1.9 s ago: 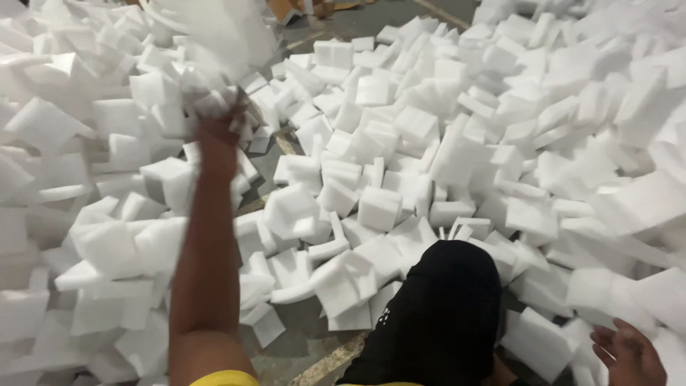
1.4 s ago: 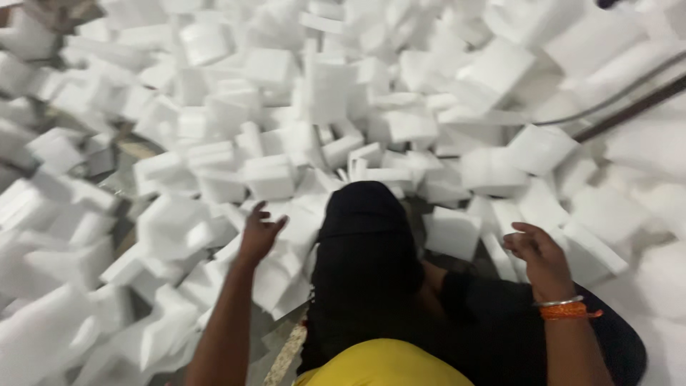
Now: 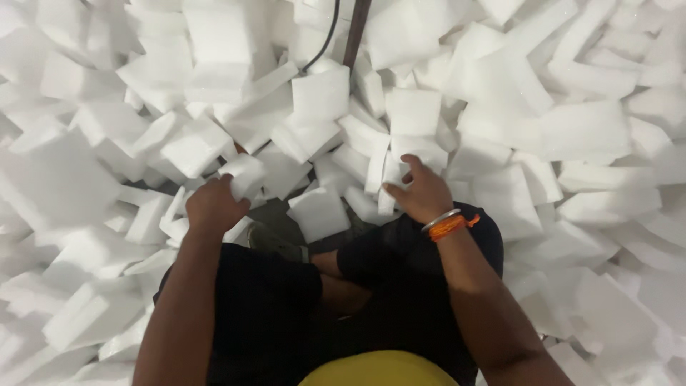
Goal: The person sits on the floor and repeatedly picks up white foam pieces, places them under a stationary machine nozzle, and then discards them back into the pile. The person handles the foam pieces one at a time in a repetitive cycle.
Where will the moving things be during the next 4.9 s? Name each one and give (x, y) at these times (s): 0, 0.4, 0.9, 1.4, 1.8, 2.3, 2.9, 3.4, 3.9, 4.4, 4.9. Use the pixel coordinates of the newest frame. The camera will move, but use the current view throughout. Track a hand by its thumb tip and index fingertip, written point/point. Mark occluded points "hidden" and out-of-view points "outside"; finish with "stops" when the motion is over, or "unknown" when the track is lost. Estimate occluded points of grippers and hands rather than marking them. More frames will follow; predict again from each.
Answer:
white foam square: (244, 177) (279, 214) (311, 226) (304, 220) (289, 213) (296, 221) (290, 183) (235, 24) outside (246, 81) (300, 175)
white L-shaped foam piece: (384, 172) (401, 182) (338, 211) (342, 195) (358, 196) (336, 207) (340, 173) (286, 14) outside (284, 68) (331, 160)
left hand: (244, 201)/(229, 183) (265, 213)/(242, 189) (319, 236)/(290, 198) (317, 230)/(281, 196) (282, 211)/(269, 199) (299, 231)/(306, 201) (274, 177)/(281, 143) (210, 9)/outside outside (238, 73)/(233, 44) (321, 213)/(273, 149)
right hand: (384, 186)/(403, 158) (415, 186)/(430, 149) (369, 266)/(362, 222) (354, 230)/(364, 184) (357, 224)/(375, 173) (343, 221)/(365, 165) (353, 168)/(361, 131) outside outside (290, 52)/(293, 18) (350, 126)/(339, 129)

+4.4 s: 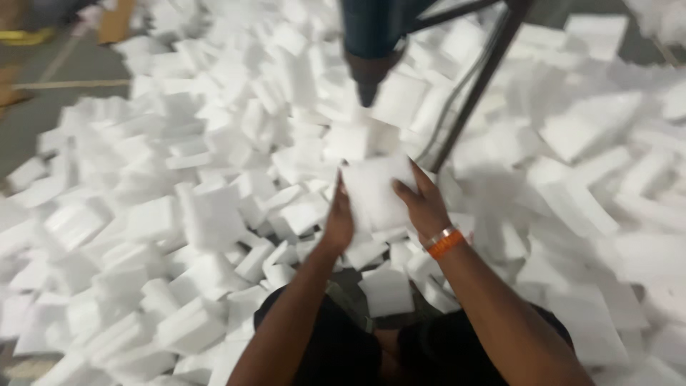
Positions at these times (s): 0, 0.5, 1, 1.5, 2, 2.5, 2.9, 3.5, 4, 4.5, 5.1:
white foam square: (352, 196) (375, 283) (384, 271) (375, 209) (353, 113) (361, 152) (368, 235) (385, 278) (368, 234) (347, 114) (341, 144)
white L-shaped foam piece: (384, 193) (405, 278) (423, 277) (414, 211) (397, 99) (395, 149) (401, 229) (422, 283) (409, 234) (389, 111) (380, 138)
left hand: (350, 191)/(348, 168) (388, 327)/(358, 255) (393, 295)/(370, 252) (374, 218)/(365, 194) (336, 100)/(352, 91) (354, 156)/(347, 133) (373, 252)/(351, 215) (378, 292)/(375, 252) (370, 232)/(368, 203) (338, 96)/(354, 96) (331, 135)/(348, 128)
right hand: (394, 184)/(401, 159) (430, 251)/(416, 250) (440, 289)/(451, 253) (430, 216)/(436, 190) (409, 94)/(420, 69) (408, 152)/(421, 127) (417, 230)/(419, 209) (434, 264)/(440, 234) (436, 234)/(436, 204) (422, 111)/(410, 103) (407, 146)/(406, 116)

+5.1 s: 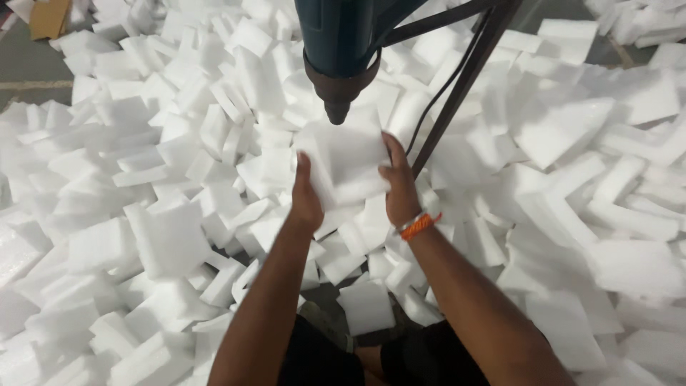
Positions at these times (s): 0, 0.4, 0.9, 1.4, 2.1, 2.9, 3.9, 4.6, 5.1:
white foam square: (314, 166) (325, 238) outside hidden hidden hidden hidden hidden hidden
white L-shaped foam piece: (356, 159) (362, 234) (220, 376) hidden hidden hidden hidden hidden hidden
white L-shaped foam piece: (168, 238) (168, 238) (168, 238) (168, 238) (168, 238) (378, 288) (514, 293) (434, 266) (429, 271)
white foam square: (291, 280) (291, 280) (291, 280) (291, 280) (291, 280) (291, 280) (291, 280) (289, 277) (313, 287)
white L-shaped foam piece: hidden hidden hidden hidden hidden hidden (403, 339) (336, 289) (336, 289)
left hand: (302, 158)/(323, 146) (315, 248)/(322, 216) outside/(137, 383) outside (178, 276)/(157, 259) (343, 362)/(326, 323) (400, 367)/(389, 312) (288, 268)/(284, 249) (288, 275)/(280, 264)
right hand: (385, 169)/(383, 134) (385, 257)/(392, 209) (384, 304)/(382, 280) outside (405, 342)/(397, 335) (377, 339)/(387, 313) (471, 321)/(521, 305) (425, 284)/(447, 254) (427, 294)/(443, 261)

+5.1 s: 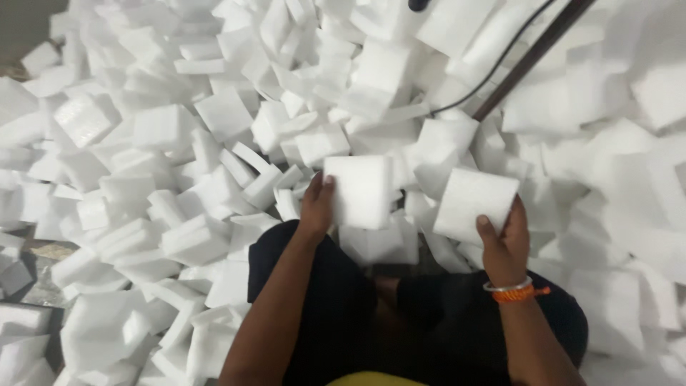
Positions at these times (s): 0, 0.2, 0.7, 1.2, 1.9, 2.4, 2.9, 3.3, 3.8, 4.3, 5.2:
white L-shaped foam piece: (476, 205) (466, 215) (430, 233) (429, 235) (434, 160) (438, 38) (428, 80) (426, 139) (429, 192) (440, 184) (447, 9)
white foam square: (357, 192) (366, 209) (390, 241) (389, 228) (401, 132) (398, 5) (398, 47) (391, 128) (389, 196) (409, 185) outside
left hand: (336, 176)/(327, 166) (340, 193)/(335, 178) (389, 240)/(383, 209) (402, 235)/(386, 193) (395, 120)/(399, 108) outside (381, 36)/(384, 15) (383, 117)/(380, 95) (399, 237)/(378, 166) (409, 200)/(395, 163) outside
right hand: (479, 215)/(504, 187) (474, 227)/(503, 197) (447, 251)/(473, 215) (450, 238)/(470, 208) (463, 136)/(463, 119) outside (448, 45)/(457, 26) (436, 123)/(441, 105) (463, 173)/(445, 168) (464, 199)/(484, 170) outside

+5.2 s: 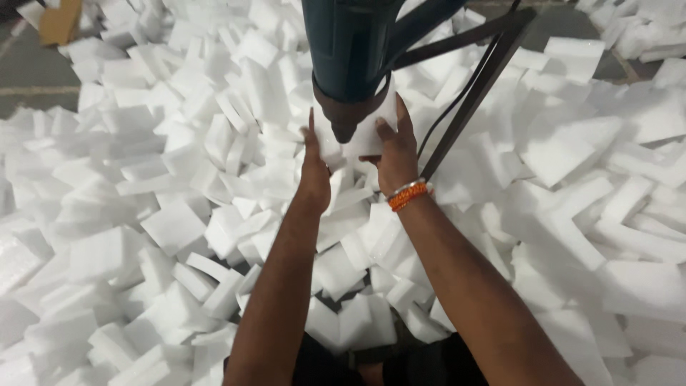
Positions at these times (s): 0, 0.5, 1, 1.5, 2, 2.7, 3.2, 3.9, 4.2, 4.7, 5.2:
white L-shaped foam piece: (375, 127) (371, 167) (377, 268) (353, 269) (385, 297) (385, 261) (357, 151) (363, 195) (365, 264) outside hidden
white foam square: (328, 139) (336, 172) (341, 282) (319, 289) (335, 303) (341, 272) (320, 155) (320, 202) (319, 261) outside hidden
left hand: (307, 129)/(314, 112) (330, 179)/(323, 155) (361, 328)/(322, 259) (328, 311)/(325, 279) (330, 310)/(343, 298) (345, 284)/(328, 235) (310, 146)/(312, 137) (319, 214)/(327, 196) (339, 294)/(325, 250) outside outside
right hand: (378, 123)/(393, 96) (381, 171)/(393, 144) (393, 269)/(395, 242) outside outside/(524, 373) (431, 262)/(427, 235) (391, 153)/(383, 150) (382, 225)/(394, 193) (375, 305)/(391, 264) (383, 318)/(380, 295) (394, 342)/(390, 325)

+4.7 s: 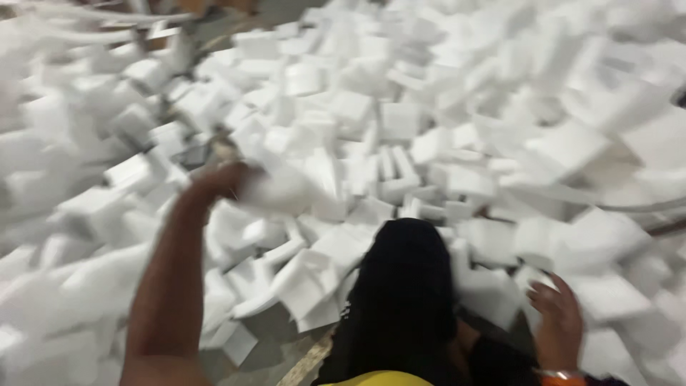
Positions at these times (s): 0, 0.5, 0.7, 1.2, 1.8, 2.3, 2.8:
white L-shaped foam piece: (472, 281) (472, 281) (472, 281) (464, 299) (555, 313) (504, 337) (554, 307)
white foam square: (499, 298) (499, 298) (499, 298) (499, 298) (494, 293) outside (493, 291)
left hand: (241, 171)/(240, 173) (278, 208)/(263, 195) (356, 227)/(346, 210) (455, 286)/(467, 272) (508, 335)/(516, 302) (487, 373)/(534, 301) (547, 310)/(536, 257)
right hand: (549, 292)/(554, 276) (545, 316)/(546, 305) (544, 354)/(547, 341) (502, 364)/(519, 342) (554, 343)/(587, 339) (540, 370)/(552, 320) (610, 321)/(649, 291)

